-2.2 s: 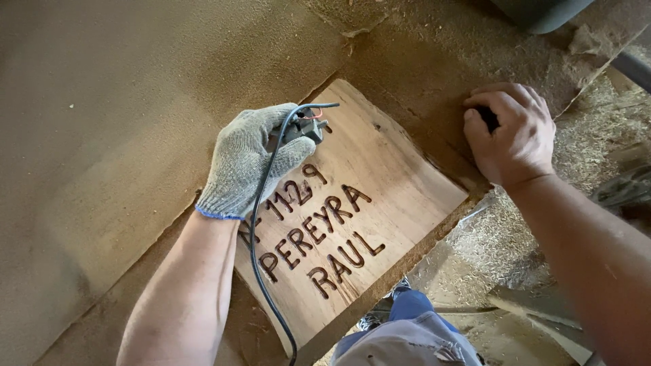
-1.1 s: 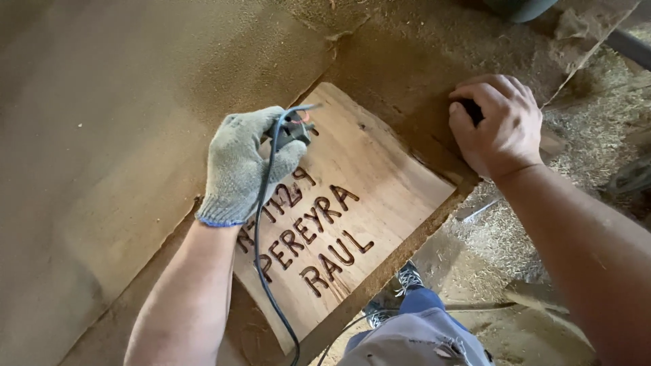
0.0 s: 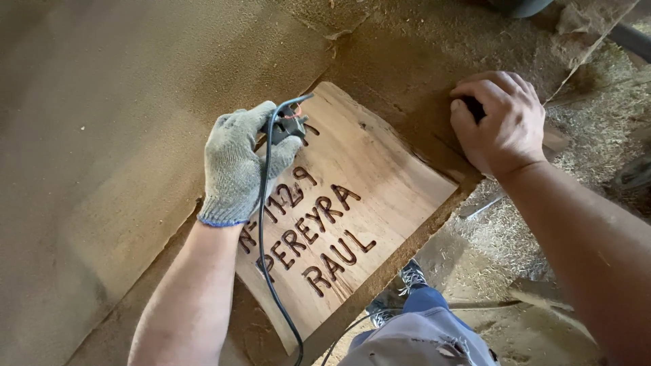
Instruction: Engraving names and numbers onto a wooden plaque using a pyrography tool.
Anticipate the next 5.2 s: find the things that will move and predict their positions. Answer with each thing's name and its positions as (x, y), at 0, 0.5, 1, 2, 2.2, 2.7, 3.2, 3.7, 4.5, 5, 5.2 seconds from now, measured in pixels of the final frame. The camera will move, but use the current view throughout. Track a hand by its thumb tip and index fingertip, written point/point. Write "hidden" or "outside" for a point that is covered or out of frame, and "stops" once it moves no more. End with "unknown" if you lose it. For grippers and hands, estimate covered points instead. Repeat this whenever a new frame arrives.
corded pyrography tool: (288, 126) (291, 124) (289, 125) (306, 125) (306, 124) (298, 119) (301, 119) (299, 120) (307, 127) (305, 125) (298, 120)
left hand: (298, 137)/(282, 112) (300, 135)/(289, 109) (302, 132)/(298, 113) (318, 137)/(316, 115) (319, 134)/(318, 124) (308, 129)/(309, 104) (314, 131)/(307, 107) (313, 130)/(313, 110) (322, 140)/(305, 111) (317, 134)/(315, 117) (316, 131)/(306, 112)

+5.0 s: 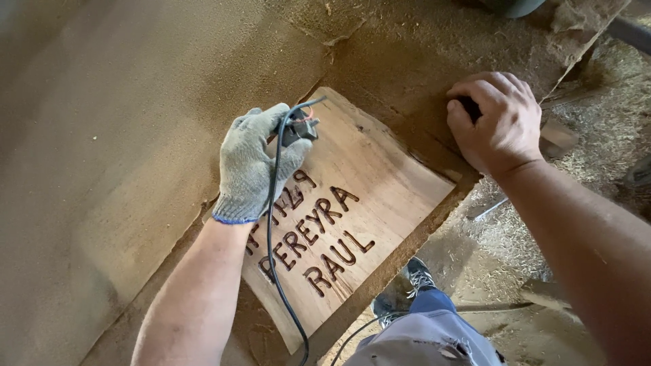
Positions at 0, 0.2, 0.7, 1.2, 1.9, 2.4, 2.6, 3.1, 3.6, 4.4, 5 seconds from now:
corded pyrography tool: (300, 129) (294, 125) (291, 125) (293, 129) (300, 130) (295, 126) (287, 125) (288, 128) (282, 130) (278, 137) (270, 144)
left hand: (312, 138)/(310, 122) (310, 135)/(302, 117) (304, 134)/(293, 111) (305, 141)/(290, 114) (310, 140)/(307, 118) (309, 138)/(301, 114) (305, 130)/(302, 118) (302, 136)/(299, 116) (292, 141)/(288, 116) (290, 145)/(286, 120) (279, 152)/(275, 133)

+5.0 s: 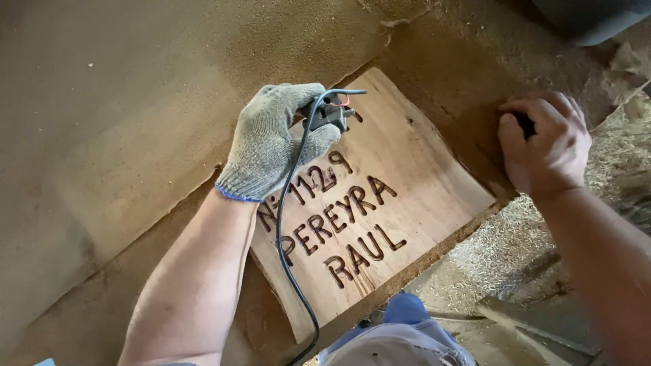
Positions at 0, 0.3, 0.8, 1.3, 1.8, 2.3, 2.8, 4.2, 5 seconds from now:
corded pyrography tool: (328, 116) (329, 120) (331, 122) (314, 115) (327, 155) (329, 161) (326, 153) (323, 141) (330, 151)
left hand: (336, 127)/(335, 105) (339, 134)/(333, 102) (342, 141)/(344, 121) (334, 129)/(335, 107) (342, 169)/(335, 144) (346, 175)/(339, 167) (342, 163)/(330, 149) (334, 148)/(325, 126) (340, 166)/(345, 150)

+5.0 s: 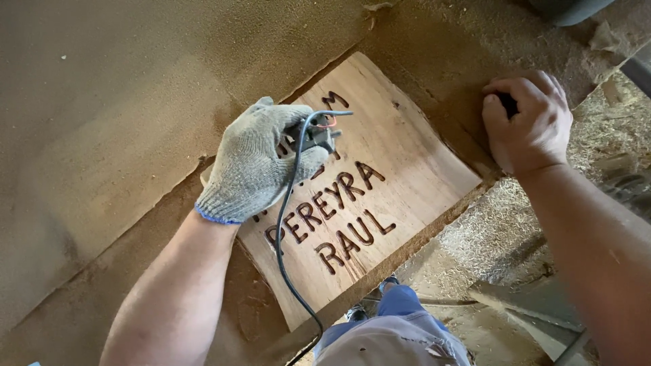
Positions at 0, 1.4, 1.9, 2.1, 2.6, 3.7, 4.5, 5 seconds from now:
corded pyrography tool: (314, 136) (315, 133) (323, 147) (323, 148) (315, 134) (318, 135) (279, 146) (282, 152)
left hand: (326, 151)/(330, 135) (324, 149)/(330, 129) (338, 165)/(339, 143) (335, 172)/(342, 141) (331, 149)/(328, 124) (337, 153)/(334, 125) (295, 158)/(286, 140) (293, 162)/(278, 130)

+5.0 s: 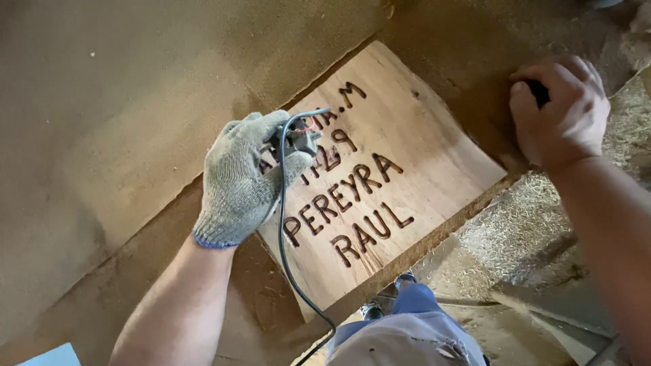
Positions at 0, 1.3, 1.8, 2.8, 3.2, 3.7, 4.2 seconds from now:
corded pyrography tool: (298, 142) (306, 146) (311, 158) (322, 157) (322, 163) (320, 164) (316, 162)
left hand: (309, 152)/(294, 120) (316, 160)/(298, 121) (320, 175)/(314, 133) (329, 174)/(316, 129) (328, 175)/(318, 132) (330, 178)/(323, 145) (329, 176)/(325, 142)

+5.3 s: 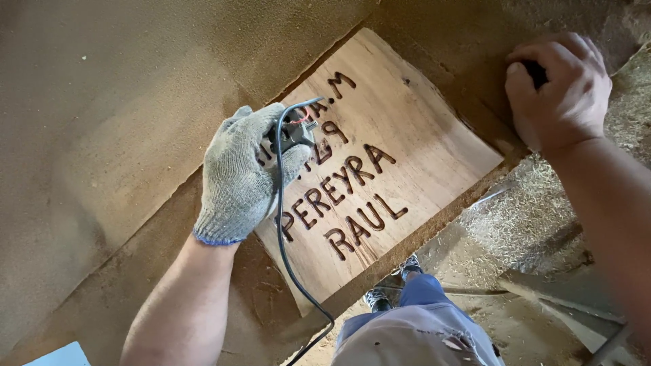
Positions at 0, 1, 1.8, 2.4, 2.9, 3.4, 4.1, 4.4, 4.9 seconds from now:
corded pyrography tool: (294, 133) (279, 142) (270, 148) (271, 145) (278, 147) (286, 160) (266, 145) stops
left hand: (309, 147)/(300, 117) (291, 160)/(277, 110) (280, 161)/(271, 119) (281, 162)/(268, 117) (286, 162)/(272, 116) (293, 180)/(286, 130) (281, 158)/(269, 140) (278, 154)/(270, 121) (273, 160)/(272, 121)

